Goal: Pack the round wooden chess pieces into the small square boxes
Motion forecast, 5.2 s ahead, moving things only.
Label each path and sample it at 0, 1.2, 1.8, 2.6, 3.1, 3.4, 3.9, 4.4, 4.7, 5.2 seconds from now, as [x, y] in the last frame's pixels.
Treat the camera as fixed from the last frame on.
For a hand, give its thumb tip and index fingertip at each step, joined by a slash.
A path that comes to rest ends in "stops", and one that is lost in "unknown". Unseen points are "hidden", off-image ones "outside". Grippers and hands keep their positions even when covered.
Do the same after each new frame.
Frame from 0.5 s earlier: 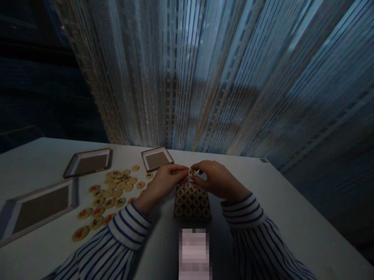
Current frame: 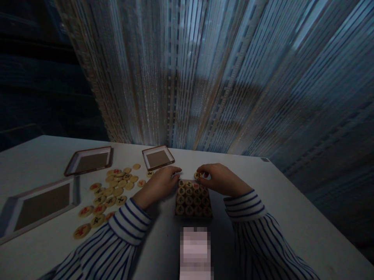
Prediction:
round wooden chess piece with black character: [197, 176] [197, 184] stops
left hand: [179, 174]/[182, 171] [178, 179]/[181, 177] [178, 180]/[182, 180] [179, 181]/[182, 185] [179, 182]/[183, 186] [179, 182]/[182, 186] [179, 182]/[182, 187] [178, 182]/[181, 188] stops
right hand: [199, 178]/[196, 175] [199, 186]/[197, 186] [202, 184]/[196, 186] [194, 182]/[192, 183] [192, 183]/[191, 183] [195, 182]/[193, 180] [202, 179]/[200, 177] [207, 180]/[205, 184] stops

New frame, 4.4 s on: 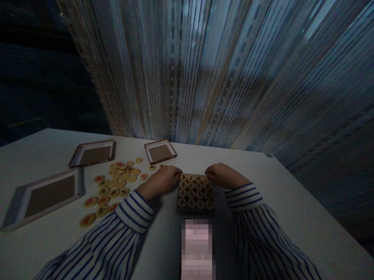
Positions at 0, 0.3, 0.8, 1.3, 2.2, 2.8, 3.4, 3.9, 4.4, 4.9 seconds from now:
round wooden chess piece with black character: [153, 167] [153, 167] [153, 167] [153, 167] [153, 167] [153, 167] [150, 165] [160, 158] [173, 160] [176, 159]
left hand: [181, 176]/[183, 182] [180, 176]/[182, 183] [180, 175]/[182, 183] [176, 159]/[178, 159] [147, 166]/[147, 159] [151, 168]/[150, 162] [150, 167]/[150, 161] [160, 160]/[165, 155] [174, 164]/[178, 155] [174, 164]/[181, 153]
right hand: [209, 174]/[207, 178] [209, 175]/[207, 180] [210, 173]/[208, 178] [208, 161]/[203, 161] [193, 165]/[189, 164] [187, 164]/[183, 163] [187, 164]/[183, 163] [187, 166]/[183, 166] [178, 161]/[174, 159] [179, 161]/[177, 158]

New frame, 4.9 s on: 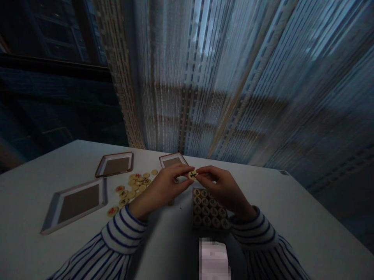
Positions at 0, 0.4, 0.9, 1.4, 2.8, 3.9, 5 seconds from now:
round wooden chess piece with black character: [193, 175] [195, 177] [195, 177] [196, 179] [194, 178] [201, 206] [208, 223]
left hand: [192, 179]/[198, 169] [193, 181]/[196, 170] [195, 183]/[197, 174] [196, 184]/[196, 176] [199, 180]/[195, 179] [205, 208]/[203, 207] [208, 228]/[208, 221]
right hand: [197, 177]/[194, 173] [197, 178]/[195, 174] [197, 177]/[195, 174] [197, 178]/[196, 174] [197, 177]/[193, 177] [218, 239]/[213, 224] [215, 243]/[210, 223]

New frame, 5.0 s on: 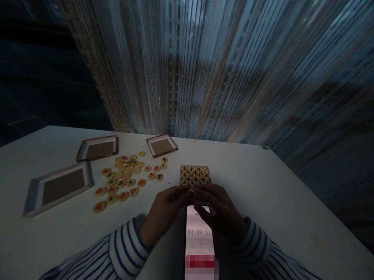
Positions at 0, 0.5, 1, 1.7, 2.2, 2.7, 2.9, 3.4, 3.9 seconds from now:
round wooden chess piece with black character: [192, 191] [188, 188] [193, 194] [195, 191] [207, 170] stops
left hand: [192, 194]/[193, 189] [189, 190]/[187, 185] [194, 200]/[196, 192] [191, 194]/[192, 190] [182, 187]/[182, 180] stops
right hand: [199, 206]/[194, 190] [197, 220]/[192, 190] [201, 202]/[195, 193] [200, 199]/[198, 190] [209, 174]/[207, 167] [207, 171]/[206, 167] stops

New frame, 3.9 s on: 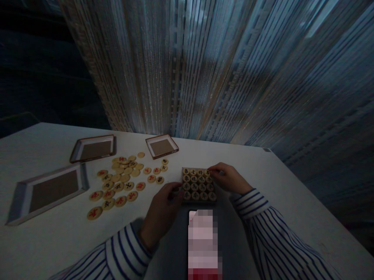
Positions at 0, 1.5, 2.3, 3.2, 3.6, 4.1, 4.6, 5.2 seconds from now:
left hand: [182, 190]/[183, 185] [183, 190]/[184, 186] [182, 191]/[183, 186] [183, 190]/[183, 185] [183, 192]/[183, 186] [184, 192]/[184, 184] [185, 199]/[185, 187] [185, 200]/[185, 185]
right hand: [211, 173]/[207, 172] [203, 173]/[199, 171] [209, 171]/[205, 169] [210, 172]/[206, 170] [215, 177]/[212, 174] [221, 194]/[217, 189] [217, 200]/[214, 191] [216, 204]/[214, 190]

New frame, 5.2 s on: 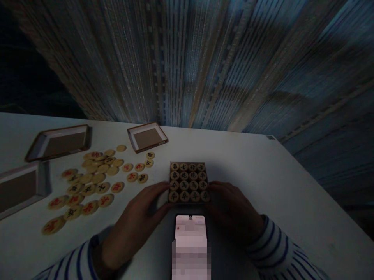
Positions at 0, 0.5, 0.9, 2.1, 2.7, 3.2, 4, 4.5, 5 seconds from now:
right hand: [209, 204]/[207, 188] [209, 204]/[206, 189] [209, 204]/[206, 188] [208, 203]/[207, 189] [210, 191]/[207, 177] [207, 178]/[203, 173] [207, 178]/[202, 172] [208, 202]/[207, 177] [207, 204]/[204, 180]

